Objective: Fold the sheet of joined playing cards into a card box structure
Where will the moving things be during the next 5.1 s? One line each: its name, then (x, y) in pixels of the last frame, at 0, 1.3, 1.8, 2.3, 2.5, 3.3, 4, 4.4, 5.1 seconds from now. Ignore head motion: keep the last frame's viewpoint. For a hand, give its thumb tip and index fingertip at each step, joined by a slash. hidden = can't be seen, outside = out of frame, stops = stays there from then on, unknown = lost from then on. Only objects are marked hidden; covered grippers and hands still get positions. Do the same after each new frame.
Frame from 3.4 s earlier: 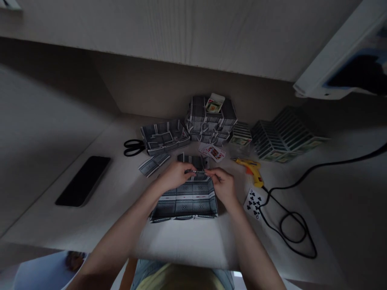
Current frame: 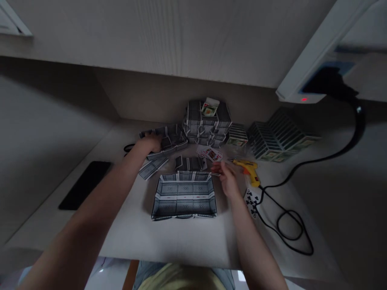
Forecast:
playing-card box: (184, 196) (184, 196) (185, 201) (198, 199) (197, 197) (198, 203) (200, 204) (200, 204) (199, 208)
white-bordered folded card piece: hidden (205, 166) (222, 163) (226, 161) (224, 161) (213, 163) (212, 163) (212, 163) (203, 166)
left hand: (160, 150)/(163, 140) (200, 167)/(195, 170) (209, 176)/(214, 169) (188, 171)/(194, 161) (191, 168)/(196, 159) (191, 164)/(197, 167) (192, 165)/(190, 169) (191, 170)/(196, 166) (188, 170)/(192, 168)
right hand: (223, 164)/(216, 165) (224, 169)/(223, 165) (227, 167)/(230, 167) (230, 165)/(230, 165) (227, 166)/(226, 166) (216, 165)/(216, 166) (216, 166)/(215, 167) (216, 166)/(216, 167) (210, 168)/(210, 165)

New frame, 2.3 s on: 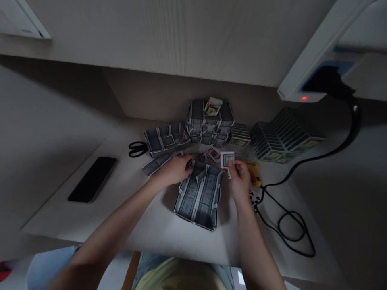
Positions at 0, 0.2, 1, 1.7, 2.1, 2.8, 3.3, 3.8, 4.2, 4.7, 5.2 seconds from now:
playing-card box: (199, 196) (198, 194) (199, 199) (201, 201) (201, 201) (200, 205) stops
white-bordered folded card piece: (227, 160) (225, 160) (215, 161) (214, 161) (214, 161) (204, 164) (197, 166) (193, 164) (192, 165) (190, 166) hidden
left hand: (190, 168)/(196, 159) (193, 165)/(197, 157) (193, 161)/(198, 164) (193, 163)/(192, 167) (193, 167)/(197, 164) (189, 167)/(194, 166) (190, 166)/(193, 167) (185, 162)/(190, 169) (191, 171)/(196, 167) (191, 175)/(195, 165) (191, 175)/(193, 172)
right hand: (231, 163)/(231, 164) (228, 164)/(227, 164) (218, 163)/(218, 165) (217, 164)/(217, 165) (218, 164)/(217, 165) (212, 166)/(211, 163) (203, 166)/(200, 163) (200, 165)/(195, 162) (198, 165)/(197, 164) (193, 166)/(191, 166) (192, 164)/(192, 166)

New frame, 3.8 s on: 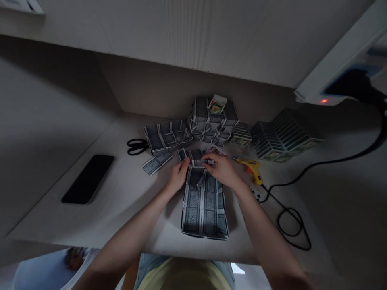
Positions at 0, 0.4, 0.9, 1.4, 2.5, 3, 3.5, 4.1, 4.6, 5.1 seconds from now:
left hand: (189, 161)/(193, 168) (195, 170)/(199, 166) (195, 174)/(198, 164) (195, 174)/(197, 171) (196, 173)/(200, 168) (196, 173)/(200, 169) (196, 173)/(199, 170) (196, 173)/(199, 170) (198, 175)/(199, 160) (196, 177)/(199, 161)
right hand: (205, 164)/(200, 162) (203, 164)/(201, 163) (197, 165)/(195, 165) (197, 163)/(196, 165) (199, 167)/(198, 166) (200, 167)/(197, 164) (200, 166)/(197, 166) (200, 167)/(197, 167) (198, 169)/(193, 166) (195, 168)/(193, 164)

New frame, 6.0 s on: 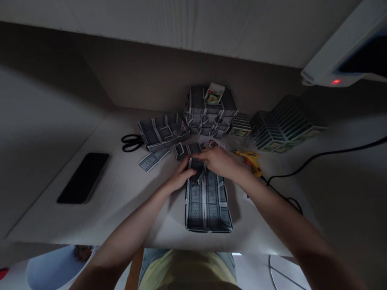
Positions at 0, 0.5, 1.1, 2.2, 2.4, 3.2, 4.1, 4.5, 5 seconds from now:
right hand: (202, 160)/(192, 160) (203, 160)/(196, 159) (202, 160)/(195, 159) (203, 160)/(195, 160) (203, 158)/(196, 159) (206, 160)/(200, 162) (210, 159)/(209, 156) (210, 167)/(209, 163) (210, 163)/(206, 161)

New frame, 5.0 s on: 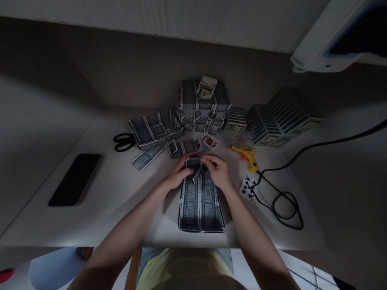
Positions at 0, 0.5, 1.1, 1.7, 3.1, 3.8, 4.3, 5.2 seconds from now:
playing-card box: (201, 197) (199, 196) (198, 196) (198, 197) (198, 198) (198, 198) (193, 195) (190, 193)
small dark card piece: (197, 175) (197, 175) (197, 175) (197, 175) (197, 175) (197, 175) (197, 175) (184, 171)
left hand: (192, 171)/(198, 155) (193, 171)/(198, 153) (193, 154)/(202, 155) (193, 156)/(202, 157) (192, 157)/(201, 157) (191, 164)/(199, 152) (186, 170)/(197, 154) (186, 162)/(194, 149)
right hand: (204, 160)/(200, 158) (206, 160)/(199, 156) (207, 161)/(199, 156) (206, 161)/(198, 157) (202, 160)/(197, 162) (209, 158)/(201, 159) (218, 152)/(205, 157) (210, 156)/(201, 163)

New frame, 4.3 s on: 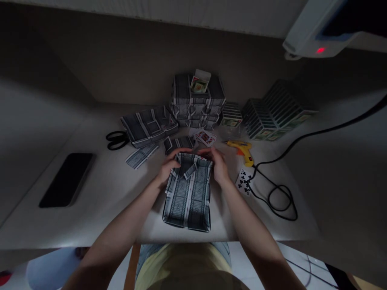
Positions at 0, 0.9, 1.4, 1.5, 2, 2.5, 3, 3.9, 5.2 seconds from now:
playing-card box: (189, 192) (186, 189) (183, 188) (183, 188) (184, 189) (185, 195) (186, 198) (184, 200) (184, 200)
small dark card piece: (189, 172) (179, 168) (176, 166) (176, 166) (175, 167) (177, 169) (177, 167) stops
yellow hot glue gun: (243, 150) (243, 150) (243, 150) (243, 150) (240, 146) (241, 149) (220, 151) (199, 174) (197, 172)
left hand: (180, 166)/(192, 151) (181, 159)/(189, 145) (177, 152)/(176, 151) (177, 152)/(177, 151) (178, 152)/(174, 153) (183, 154)/(179, 157) (175, 148)/(182, 156) (179, 151)/(183, 157) (178, 151)/(182, 157)
right hand: (213, 147)/(200, 153) (205, 152)/(197, 159) (202, 153)/(203, 163) (202, 153)/(204, 164) (236, 145)/(232, 147) (239, 153)/(245, 153) (219, 155)/(225, 149) (205, 183)/(207, 177) (202, 177)/(204, 174)

